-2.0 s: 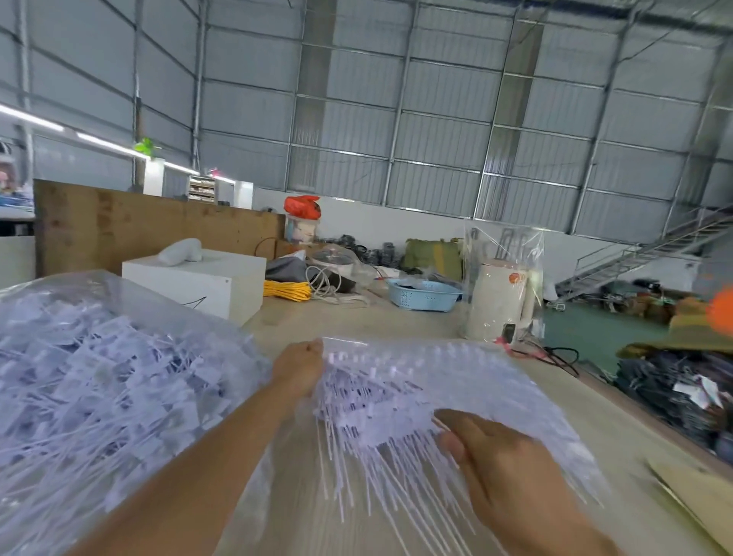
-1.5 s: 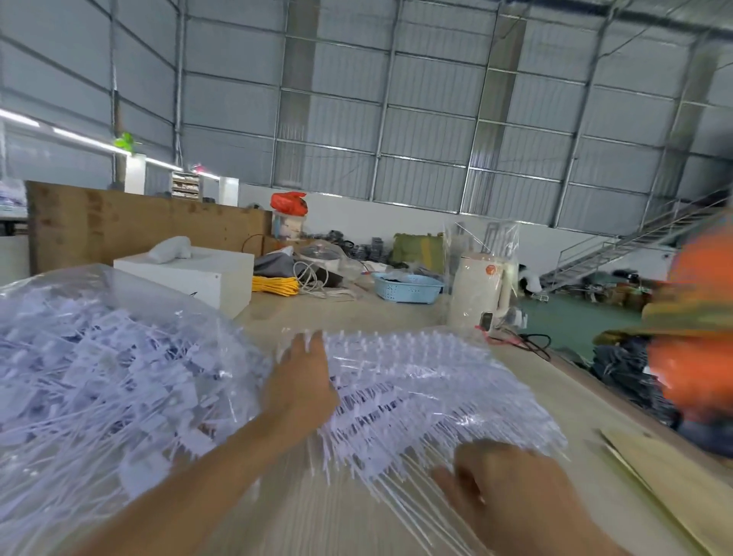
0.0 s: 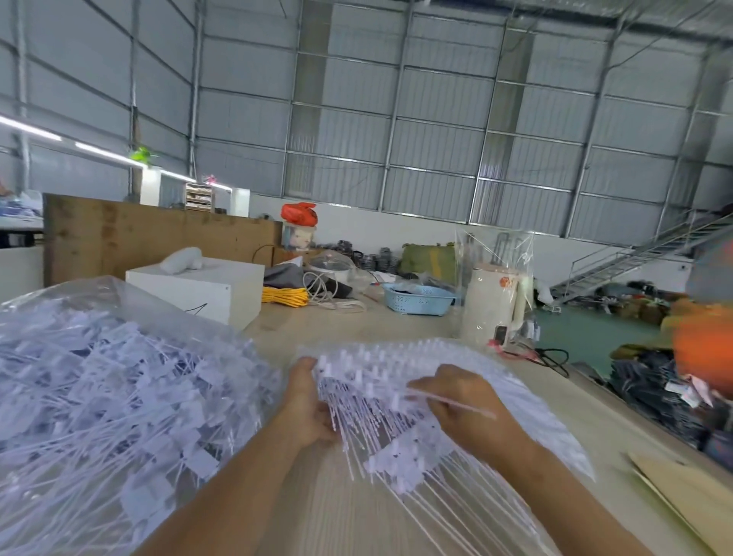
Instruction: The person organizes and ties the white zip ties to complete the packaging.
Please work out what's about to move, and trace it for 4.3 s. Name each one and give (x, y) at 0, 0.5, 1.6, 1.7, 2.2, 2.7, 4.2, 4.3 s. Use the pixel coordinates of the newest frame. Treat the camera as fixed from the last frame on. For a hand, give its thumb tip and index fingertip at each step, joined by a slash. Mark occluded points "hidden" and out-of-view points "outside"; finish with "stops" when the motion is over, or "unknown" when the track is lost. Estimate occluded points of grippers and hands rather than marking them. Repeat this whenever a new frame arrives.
clear bag full of loose white zip ties: (120, 401) (120, 401) (100, 409) (99, 407) (97, 401) (91, 389) (150, 405) (153, 393)
stack of white zip tie strips: (429, 413) (439, 458) stops
clear plastic bag: (429, 373) (441, 397) (421, 439) stops
left hand: (324, 359)/(349, 382) (366, 421)/(333, 383) outside (5, 432)/outside (21, 415)/outside (121, 510)/(66, 411) (87, 351)/(101, 328) (102, 380)/(134, 343)
right hand: (425, 381)/(402, 388) outside (234, 504)/(269, 481) (265, 457)/(263, 475) (253, 407)/(257, 420) (268, 359)/(265, 389) (306, 373)/(301, 391) (286, 347)/(280, 361)

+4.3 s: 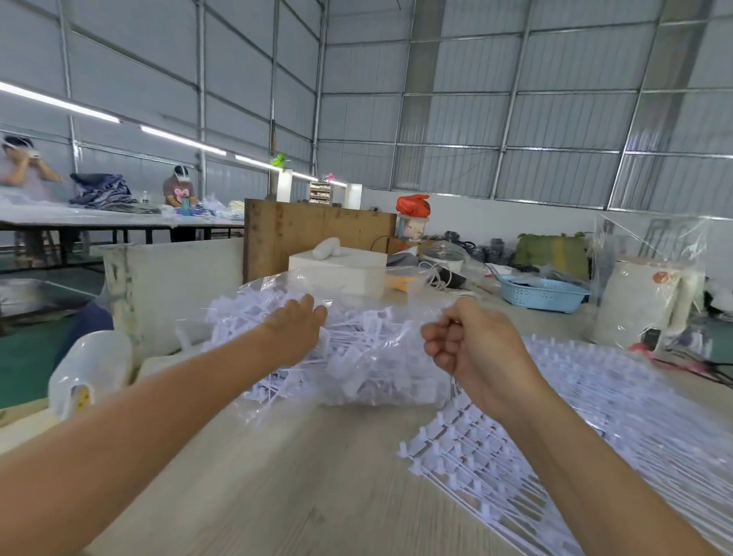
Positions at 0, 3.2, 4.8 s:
clear bag full of loose white zip ties: (332, 344) (347, 288) (344, 287)
clear plastic bag: (613, 395) (613, 395) (588, 382)
left hand: (296, 332)/(312, 309) (356, 356)/(359, 299) (457, 376)/(458, 368)
right hand: (439, 317)/(438, 325) (446, 229)/(448, 234) (512, 516)/(523, 472)

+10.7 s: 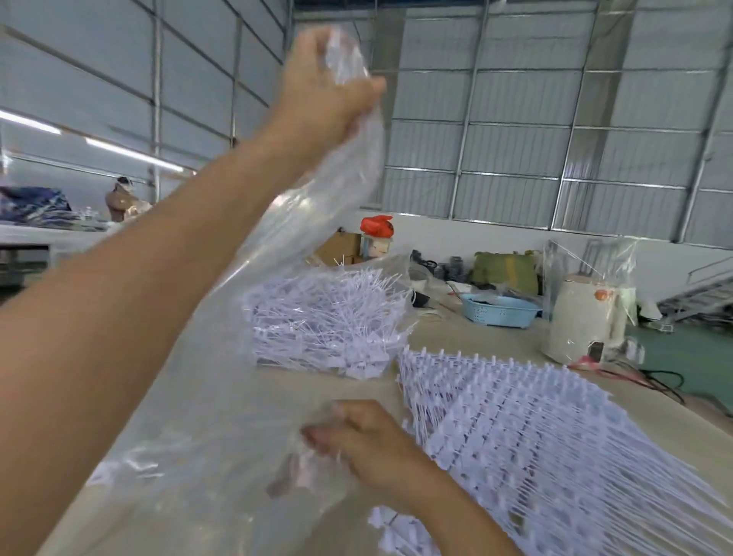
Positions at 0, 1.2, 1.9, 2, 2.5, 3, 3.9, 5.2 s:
clear plastic bag: hidden (438, 468) (363, 390) (337, 386) (322, 434) (323, 439) (317, 431) (263, 445)

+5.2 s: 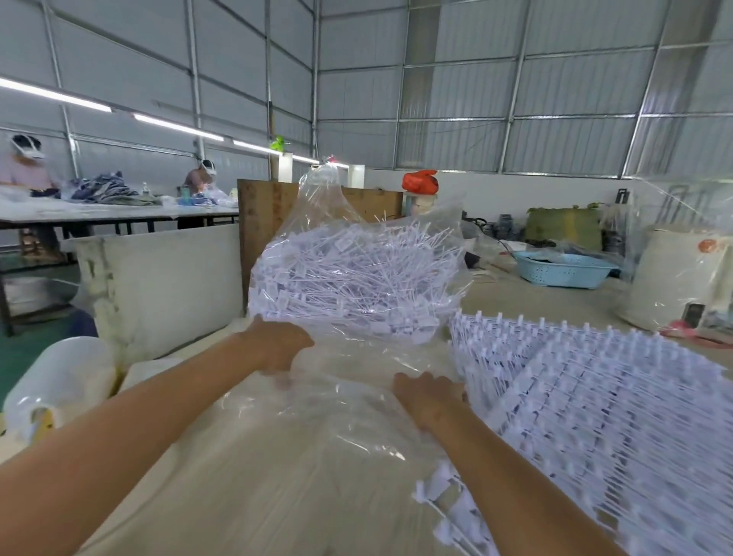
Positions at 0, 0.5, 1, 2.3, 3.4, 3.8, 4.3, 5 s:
clear plastic bag: (304, 418) (332, 432) (329, 429) (322, 403) stops
single strip of white zip ties: hidden hidden hidden hidden (604, 333) outside (579, 380) (675, 395)
left hand: (295, 367)/(313, 336) (354, 372)/(332, 343) (308, 419)/(323, 374) (479, 431)/(475, 407) (567, 401)/(561, 380) (484, 216)/(495, 223) (486, 348)/(489, 350) (522, 326)/(525, 344)
right hand: (409, 402)/(407, 383) outside/(355, 447) (385, 416)/(394, 378) outside/(642, 503) (567, 385)/(528, 319) (715, 179)/(702, 157) (554, 392)/(548, 352) (534, 340)/(527, 341)

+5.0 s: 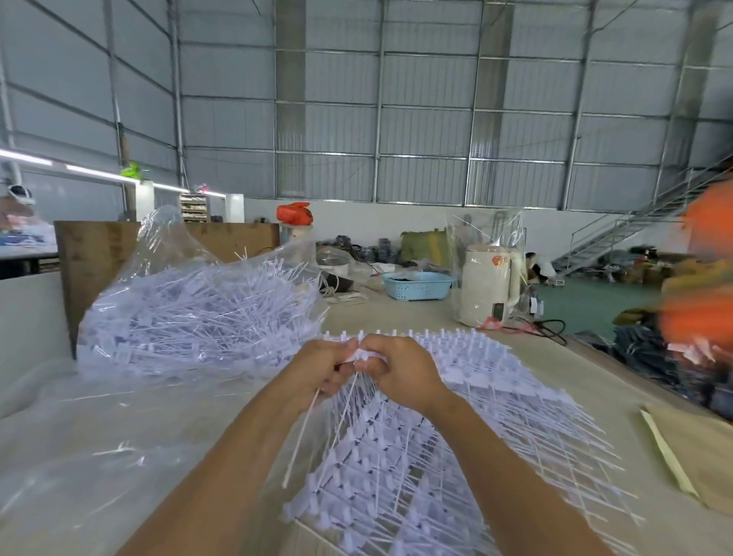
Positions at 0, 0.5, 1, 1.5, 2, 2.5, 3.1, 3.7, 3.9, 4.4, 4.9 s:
single strip of white zip ties: (452, 376) (459, 363) (448, 369) (496, 357) (492, 362) (430, 382) (421, 386) (443, 412) (442, 415) (485, 364) (440, 395)
small bunch of white zip ties: hidden hidden hidden (331, 420) (347, 404) (313, 354) (170, 361) (142, 432) stops
single white zip tie: hidden hidden hidden hidden hidden hidden hidden hidden hidden (301, 423) (328, 433)
left hand: (353, 342)/(353, 357) (363, 319)/(378, 347) (378, 330)/(372, 354) (357, 361)/(351, 368) (374, 354)/(382, 357) (312, 294)/(325, 320) (212, 344)/(167, 321) (386, 367)/(368, 394) (376, 366)/(360, 401) (328, 356)/(323, 380) (381, 349)/(370, 382)
right hand: (361, 353)/(357, 354) (373, 347)/(356, 308) (371, 358)/(366, 356) (388, 340)/(394, 351) (361, 355)/(356, 352) (391, 363)/(394, 380) (381, 375)/(374, 374) (373, 389)/(381, 404) (368, 391)/(367, 391) (377, 333)/(393, 342) (364, 382)/(377, 357)

